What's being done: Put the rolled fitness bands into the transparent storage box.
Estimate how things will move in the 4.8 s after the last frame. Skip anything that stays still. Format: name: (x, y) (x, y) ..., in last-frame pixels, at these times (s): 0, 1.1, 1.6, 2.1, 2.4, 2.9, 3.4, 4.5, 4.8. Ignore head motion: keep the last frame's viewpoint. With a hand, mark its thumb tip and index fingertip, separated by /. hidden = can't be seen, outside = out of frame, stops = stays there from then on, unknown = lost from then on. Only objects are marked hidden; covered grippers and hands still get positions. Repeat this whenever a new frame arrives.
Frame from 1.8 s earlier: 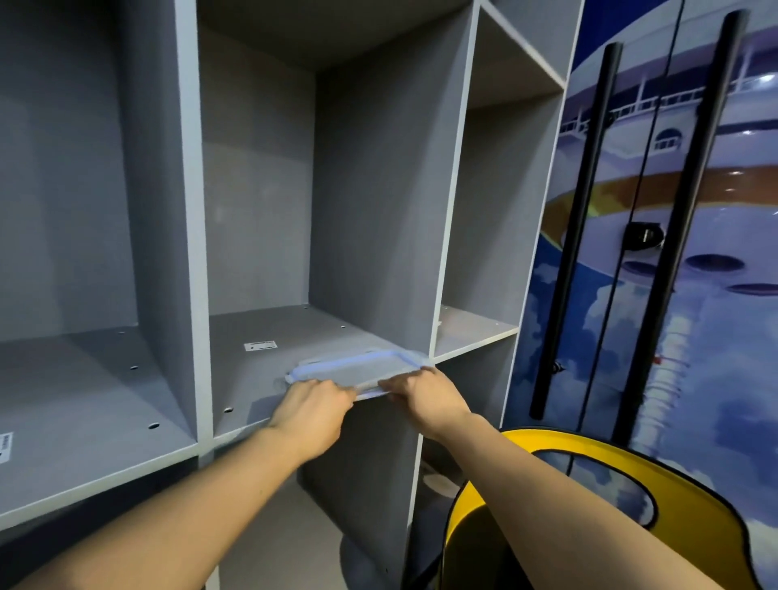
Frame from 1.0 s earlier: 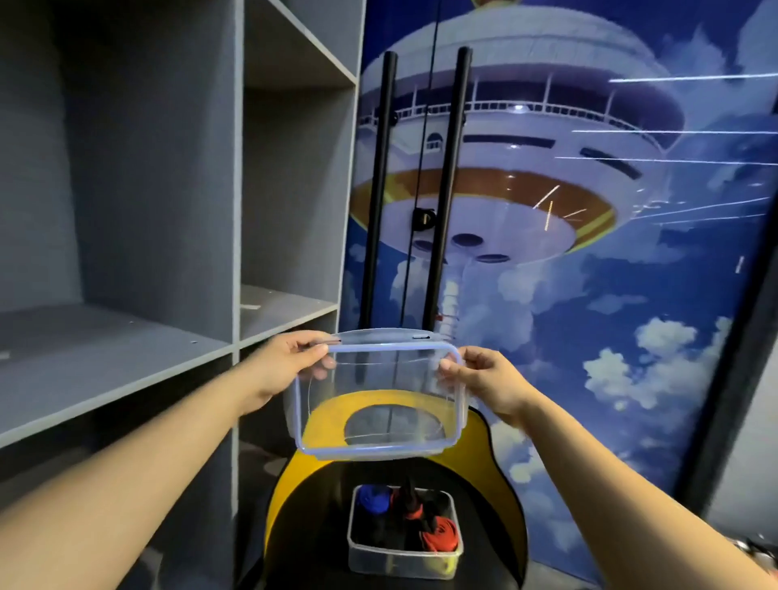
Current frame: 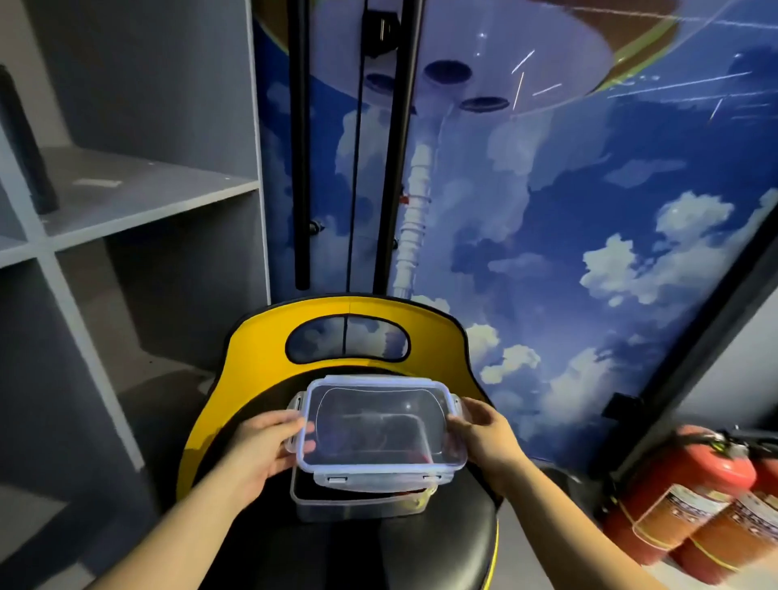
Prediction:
clear plastic lid with blue rim: (379, 429) (362, 458) (365, 461) stops
left hand: (302, 424)/(305, 417) (294, 457)/(294, 453) (296, 456)/(299, 458) (299, 459)/(287, 444) (296, 455)/(297, 433) (300, 456)/(312, 436) (301, 467)/(310, 441) (345, 519)/(358, 469) (349, 519)/(353, 460)
right hand: (445, 420)/(453, 406) (422, 443)/(429, 429) (426, 442)/(433, 427) (425, 447)/(433, 431) (424, 449)/(430, 436) (425, 450)/(429, 437) (427, 458)/(427, 445) (391, 513)/(395, 455) (389, 515)/(397, 453)

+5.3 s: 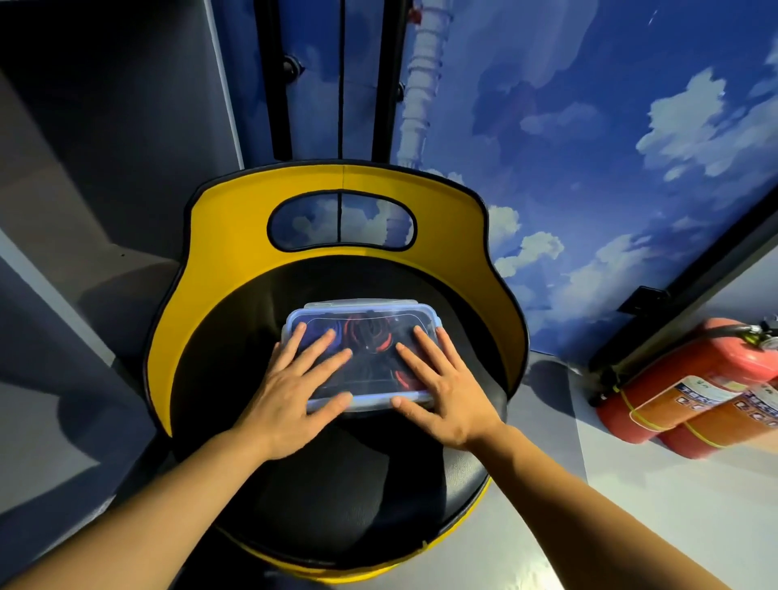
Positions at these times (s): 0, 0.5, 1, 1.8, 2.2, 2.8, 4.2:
clear plastic lid with blue rim: (362, 354) (366, 352) (365, 354) (363, 352) (364, 353) (364, 353) (352, 334)
transparent storage box with rolled bands: (362, 370) (366, 370) (365, 370) (363, 368) (365, 370) (364, 370) (351, 354)
left hand: (346, 389)/(346, 344) (287, 321)/(291, 331) (286, 323)/(281, 325) (288, 321)/(298, 356) (287, 365)/(277, 363) (286, 368)/(278, 363) (304, 374)/(302, 368)
right hand: (396, 394)/(403, 342) (433, 311)/(438, 322) (433, 315)/(440, 323) (437, 314)/(437, 337) (444, 354)/(440, 355) (448, 357)/(438, 358) (388, 370)/(382, 375)

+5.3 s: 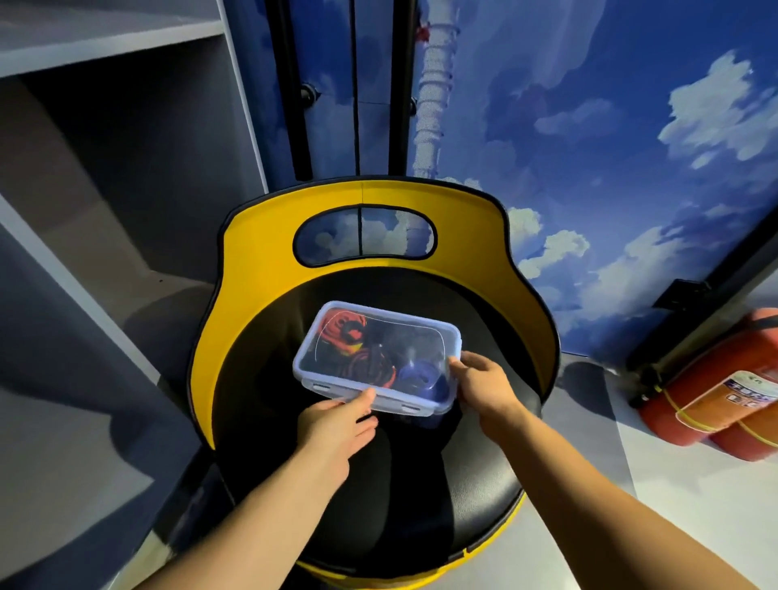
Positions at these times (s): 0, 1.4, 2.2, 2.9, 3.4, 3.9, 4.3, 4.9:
left hand: (375, 392)/(363, 398) (358, 404)/(374, 364) (356, 404)/(371, 373) (359, 401)/(374, 378) (369, 411)/(375, 380) (367, 406)/(370, 373) stops
right hand: (450, 361)/(443, 364) (438, 393)/(428, 358) (443, 397)/(432, 362) (447, 395)/(433, 365) (440, 399)/(432, 367) (438, 396)/(436, 362) (439, 396)/(434, 365) (438, 396)/(435, 356)

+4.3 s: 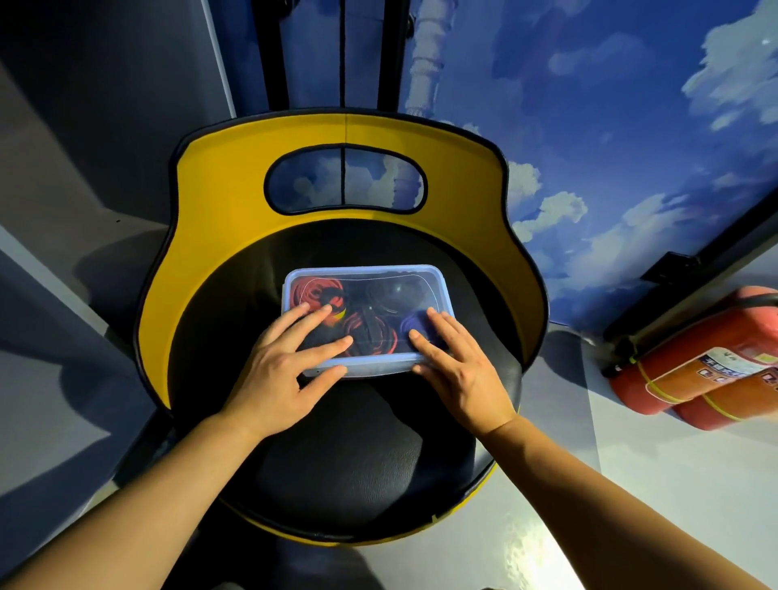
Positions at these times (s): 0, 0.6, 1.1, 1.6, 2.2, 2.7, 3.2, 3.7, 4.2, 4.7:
left hand: (339, 366)/(345, 336) (336, 368)/(345, 329) (338, 368)/(343, 331) (395, 363)/(404, 325) (411, 365)/(413, 323) (412, 360)/(414, 326) (363, 359)/(344, 303) (340, 360)/(294, 301) (337, 360)/(298, 308) (307, 312)/(292, 286)
right hand: (418, 361)/(414, 328) (417, 361)/(416, 319) (418, 365)/(416, 322) (417, 366)/(433, 318) (426, 365)/(434, 320) (431, 362)/(432, 322) (412, 361)/(430, 311) (401, 354)/(423, 308) (404, 356)/(425, 303) (392, 340)/(416, 315)

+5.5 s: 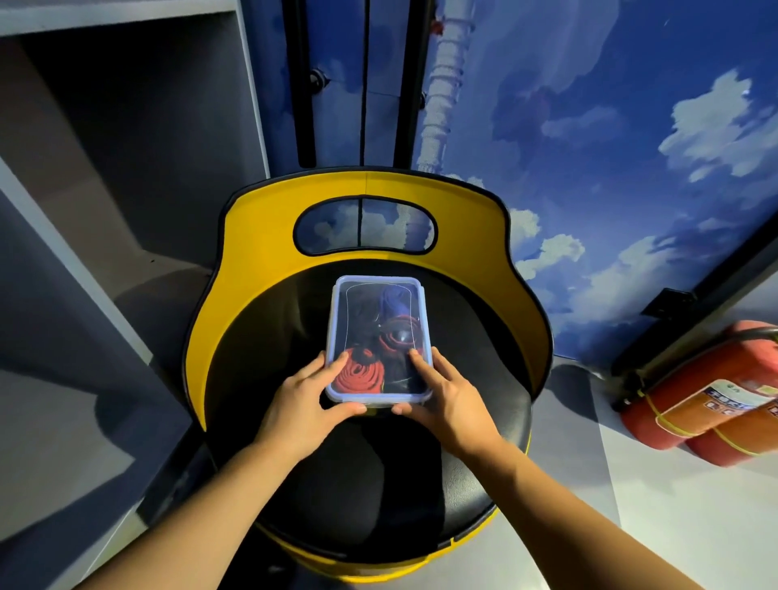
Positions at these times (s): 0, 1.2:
left hand: (362, 405)/(342, 347) (357, 388)/(338, 349)
right hand: (393, 407)/(410, 347) (397, 391)/(416, 355)

